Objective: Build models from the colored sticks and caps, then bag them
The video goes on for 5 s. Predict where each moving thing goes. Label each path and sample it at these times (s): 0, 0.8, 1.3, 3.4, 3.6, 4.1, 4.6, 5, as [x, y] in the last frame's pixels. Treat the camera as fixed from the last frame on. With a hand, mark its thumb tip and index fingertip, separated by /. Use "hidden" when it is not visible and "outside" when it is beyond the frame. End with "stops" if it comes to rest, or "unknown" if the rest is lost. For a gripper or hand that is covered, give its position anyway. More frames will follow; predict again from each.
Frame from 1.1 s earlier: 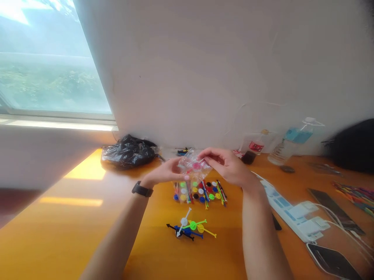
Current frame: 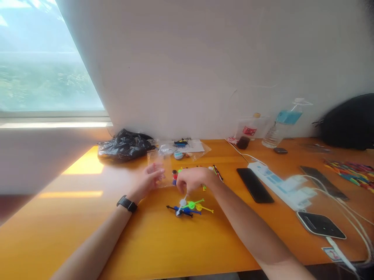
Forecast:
small clear zip bag: [160, 168] [167, 176] [172, 184] [158, 171] [161, 176] [169, 186] stops
white stick-and-cap model: [183, 204] [174, 158] [176, 165] hidden hidden hidden hidden hidden
black stick-and-cap model: [178, 211] [178, 211] [178, 211] [163, 202] [164, 174] [179, 153] [176, 162] [175, 169]
left hand: [166, 171]/[163, 167] [168, 172]/[168, 170] [176, 180]/[178, 174] [159, 164]/[161, 171] [163, 167]/[166, 170] [170, 175]/[172, 171] [165, 168]/[172, 165] [162, 165]/[172, 162]
right hand: [192, 197]/[186, 196] [188, 151]/[185, 154] [187, 154]/[182, 157] [158, 194]/[164, 199] [165, 164]/[167, 172] [178, 147]/[182, 156] [175, 154]/[177, 162] [175, 160]/[176, 168]

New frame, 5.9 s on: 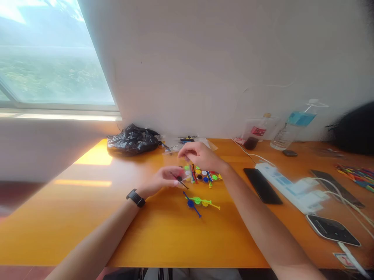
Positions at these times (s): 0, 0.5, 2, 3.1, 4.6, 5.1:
small clear zip bag: [175, 171] [163, 157] [178, 170] [176, 169] [169, 160] [168, 160]
black stick-and-cap model: [179, 179] [165, 165] [176, 176] [177, 178] [174, 173] [174, 173]
blue stick-and-cap model: [191, 203] [191, 203] [190, 141] [183, 170] [174, 162] [173, 162]
green stick-and-cap model: [198, 200] [198, 200] [198, 200] [198, 200] [198, 200] [193, 192]
left hand: [181, 183]/[186, 173] [170, 162]/[170, 161] [184, 180]/[184, 169] [182, 175]/[185, 169] [176, 168]/[176, 165] [175, 165]/[174, 165]
right hand: [185, 154]/[180, 160] [184, 172]/[189, 174] [193, 133]/[195, 140] [184, 161]/[181, 162] [198, 185]/[203, 179] [199, 200]/[202, 193]

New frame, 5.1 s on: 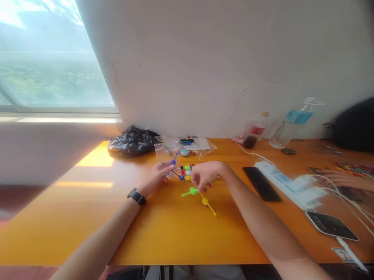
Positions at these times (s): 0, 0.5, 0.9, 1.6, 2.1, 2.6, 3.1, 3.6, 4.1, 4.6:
small clear zip bag: [168, 160] [175, 167] [177, 169] [171, 161] [172, 162] [175, 166] [176, 167] [176, 170] [178, 173] [181, 187]
black stick-and-cap model: [174, 173] [177, 178] [178, 180] [175, 174] [175, 175] hidden hidden hidden [181, 182] [179, 197]
blue stick-and-cap model: [173, 162] [179, 170] [181, 172] [176, 165] [177, 166] [180, 171] [180, 172] [182, 174] [183, 177] [182, 192]
green stick-and-cap model: [193, 191] [186, 144] [183, 157] [171, 162] [172, 163] [176, 166] [176, 167] [175, 173] [175, 174] [176, 189]
yellow stick-and-cap model: [205, 201] [205, 201] [205, 201] [205, 201] [205, 200] [183, 148] [180, 156] [180, 165] hidden hidden
left hand: [175, 166]/[174, 165] [181, 172]/[180, 172] [184, 177]/[183, 174] [177, 168]/[176, 167] [178, 169]/[179, 168] [183, 173]/[182, 172] [183, 175]/[183, 171] [185, 177]/[186, 175] [183, 175]/[186, 175] [181, 168]/[184, 172]
right hand: [199, 199]/[202, 193] [192, 145]/[191, 148] [190, 154]/[188, 157] [202, 201]/[205, 192] [201, 209]/[201, 199] [186, 144]/[186, 148] [182, 151]/[181, 155] [183, 160]/[183, 167] [184, 168]/[190, 168] [184, 170]/[183, 169]

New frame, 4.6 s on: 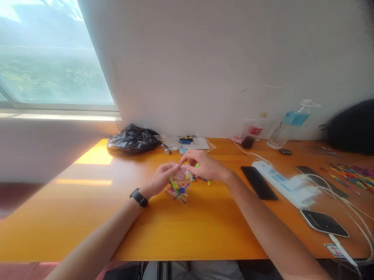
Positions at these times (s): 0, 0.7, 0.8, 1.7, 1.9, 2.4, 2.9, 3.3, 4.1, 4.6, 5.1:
small clear zip bag: [181, 184] [185, 201] [185, 202] [186, 192] [187, 191] [187, 191] [188, 201] [188, 192] [188, 190] [189, 197] [187, 190]
white stick-and-cap model: hidden [182, 213] [183, 214] [185, 207] [186, 206] [186, 206] [186, 214] [187, 207] [187, 203] [188, 208] [186, 202]
black stick-and-cap model: [178, 194] [189, 215] [190, 217] [190, 205] [191, 203] [191, 204] [192, 213] [193, 204] [192, 200] [194, 206] [191, 201]
blue stick-and-cap model: [182, 190] [192, 206] [193, 208] [193, 198] [194, 197] [194, 198] [194, 204] [194, 197] [194, 194] [196, 198] [193, 192]
green stick-and-cap model: [175, 187] [185, 202] [185, 204] [185, 195] [185, 193] [185, 194] [185, 201] [185, 193] [186, 192] [187, 196] [185, 193]
yellow stick-and-cap model: hidden [187, 200] [188, 202] [188, 194] [188, 193] [188, 194] [188, 200] [188, 193] [189, 190] stops
red stick-and-cap model: hidden [176, 210] [177, 212] [179, 206] [180, 205] [179, 205] [179, 214] [181, 206] [181, 203] [181, 207] [179, 203]
left hand: [180, 166]/[183, 171] [192, 177]/[188, 186] [193, 180]/[188, 188] [183, 171]/[183, 170] [181, 172]/[182, 171] [183, 173]/[181, 169] [191, 179]/[190, 181] [185, 171]/[188, 175] [187, 175]/[185, 173] [187, 177]/[184, 178] [183, 173]/[181, 174]
right hand: [183, 168]/[183, 167] [194, 176]/[192, 178] [196, 174]/[193, 175] [196, 171]/[193, 170] [197, 171]/[194, 172] [198, 171]/[194, 170] [190, 177]/[190, 180] [195, 171]/[193, 172] [196, 174]/[193, 172] [190, 176]/[191, 178] [194, 173]/[191, 172]

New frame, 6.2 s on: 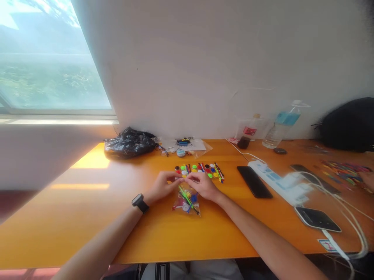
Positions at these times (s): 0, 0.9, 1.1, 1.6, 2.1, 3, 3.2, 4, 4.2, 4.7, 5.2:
small clear zip bag: [186, 198] [184, 195] [182, 197] [183, 190] [217, 151] stops
white stick-and-cap model: [186, 207] [184, 206] [182, 207] [181, 201] hidden hidden hidden hidden hidden hidden hidden
black stick-and-cap model: [192, 206] [189, 203] [187, 203] [186, 198] hidden hidden hidden hidden hidden hidden hidden
blue stick-and-cap model: [193, 198] [190, 196] [189, 196] [188, 192] hidden hidden hidden hidden hidden hidden hidden
blue round cap: hidden hidden hidden hidden [177, 178] [177, 179] [180, 183] [192, 207] stops
left hand: [185, 181]/[184, 181] [182, 177]/[180, 180] [182, 178]/[181, 182] [182, 177]/[182, 181] [167, 163]/[173, 170] [178, 179]/[178, 179] [179, 183]/[177, 184] [190, 189]/[187, 193] stops
right hand: [184, 180]/[184, 185] [188, 178]/[186, 181] [186, 180]/[185, 183] [189, 176]/[184, 177] [227, 153]/[228, 153] [205, 163]/[204, 167] [195, 177]/[196, 181] [190, 181]/[193, 183] [191, 180]/[192, 183] [191, 174]/[188, 175] [190, 173]/[190, 177]

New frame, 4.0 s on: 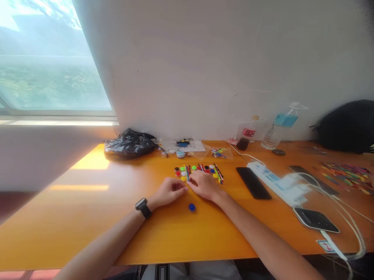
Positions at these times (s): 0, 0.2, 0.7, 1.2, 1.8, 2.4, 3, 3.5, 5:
blue round cap: [192, 207] [192, 207] [192, 207] [192, 207] [192, 207] [192, 207] [193, 210] [186, 195] [186, 190]
blue plastic stick: [189, 173] [189, 173] hidden hidden [191, 174] [189, 192] [184, 193] hidden hidden
left hand: [190, 189]/[186, 194] [189, 188]/[186, 193] [189, 189]/[186, 194] [189, 189]/[185, 194] [185, 181]/[186, 177] [186, 182]/[187, 181] [188, 197]/[189, 198] [186, 191]/[187, 193] [187, 194]/[183, 188]
right hand: [190, 181]/[193, 183] [190, 181]/[192, 184] [190, 175]/[188, 176] [190, 174]/[190, 178] [192, 169]/[191, 172] [185, 182]/[187, 183] [199, 220]/[192, 209] [186, 199]/[188, 191] [187, 188]/[184, 188]

